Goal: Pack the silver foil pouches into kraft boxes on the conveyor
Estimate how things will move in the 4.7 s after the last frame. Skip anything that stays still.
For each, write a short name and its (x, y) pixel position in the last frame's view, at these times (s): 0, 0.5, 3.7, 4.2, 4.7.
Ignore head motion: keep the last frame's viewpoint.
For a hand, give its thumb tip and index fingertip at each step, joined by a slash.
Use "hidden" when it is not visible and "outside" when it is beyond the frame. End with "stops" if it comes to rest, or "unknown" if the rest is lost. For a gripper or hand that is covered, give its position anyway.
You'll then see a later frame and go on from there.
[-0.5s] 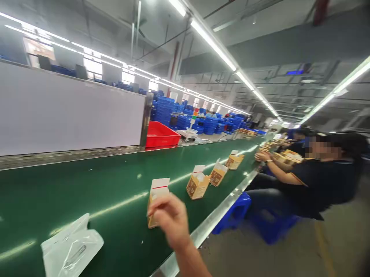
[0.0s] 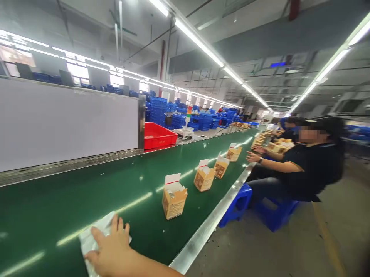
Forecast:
silver foil pouch: (97, 237) (106, 227) hidden hidden hidden
left hand: (126, 216)/(87, 219) outside unknown
right hand: (92, 259)/(96, 226) (88, 232)/(102, 214) unknown

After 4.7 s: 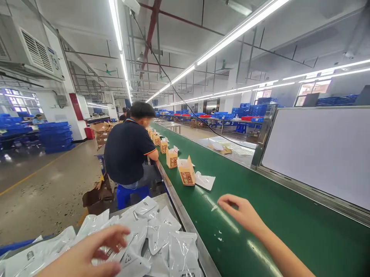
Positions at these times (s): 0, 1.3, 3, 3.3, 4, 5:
kraft box: (187, 172) (229, 221) hidden hidden hidden hidden
silver foil pouch: (205, 181) (266, 223) hidden hidden hidden hidden
kraft box: (172, 158) (172, 158) (172, 158) (192, 185) (208, 215) (259, 272)
silver foil pouch: hidden (212, 167) (212, 167) (212, 167) (263, 177) hidden
left hand: (131, 244)/(135, 220) (230, 227)/(223, 201) (185, 189)/(172, 177) (196, 190)/(182, 174) (208, 217)/(201, 195) outside/(239, 244)
right hand: (220, 202)/(218, 207) (304, 255)/(276, 246) unknown

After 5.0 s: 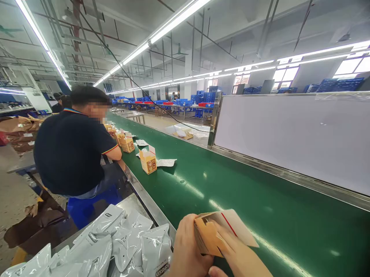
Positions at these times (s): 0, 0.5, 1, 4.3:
kraft box: (127, 143) (127, 143) (127, 143) (159, 162)
silver foil pouch: hidden hidden (145, 158) (182, 167)
left hand: (205, 252)/(202, 221) (207, 257)/(206, 225) (154, 182)/(140, 172) (161, 173)/(155, 165)

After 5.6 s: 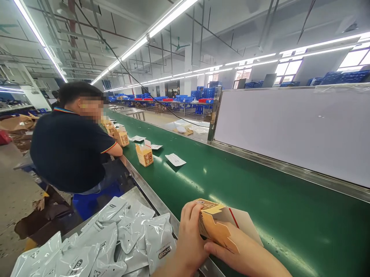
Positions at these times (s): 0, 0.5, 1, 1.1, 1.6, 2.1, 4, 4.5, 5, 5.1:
kraft box: (145, 155) (145, 155) (145, 155) (145, 155) (156, 163) (176, 176) outside stops
silver foil pouch: (175, 159) (175, 159) (175, 159) (175, 159) (186, 165) (190, 161) hidden outside stops
left hand: (204, 240)/(206, 209) (183, 211)/(181, 207) (165, 200)/(162, 191) (161, 199)/(158, 194) (160, 172)/(146, 163) (175, 189)/(172, 173) unknown

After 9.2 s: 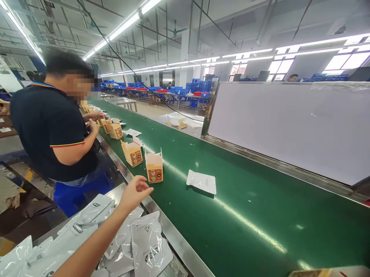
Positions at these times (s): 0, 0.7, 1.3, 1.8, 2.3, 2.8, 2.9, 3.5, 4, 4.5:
kraft box: (154, 168) (174, 180) (192, 204) (219, 238) hidden hidden hidden hidden hidden hidden
silver foil pouch: (202, 182) (203, 195) (204, 213) hidden hidden hidden hidden hidden hidden hidden
kraft box: (132, 153) (132, 153) (132, 153) (132, 153) (132, 153) (132, 153) (158, 176) (181, 194) (203, 213) (226, 229)
silver foil pouch: hidden (173, 174) (173, 174) (173, 174) (173, 174) (173, 174) (173, 174) (242, 188) (205, 219) (214, 216)
left hand: (154, 188)/(147, 180) (171, 195)/(169, 172) (188, 208)/(181, 192) (201, 229)/(204, 208) (211, 261)/(209, 225) (157, 190)/(140, 173) (164, 191)/(147, 171) (171, 209)/(173, 186) (185, 219)/(191, 197) (194, 229)/(197, 204)

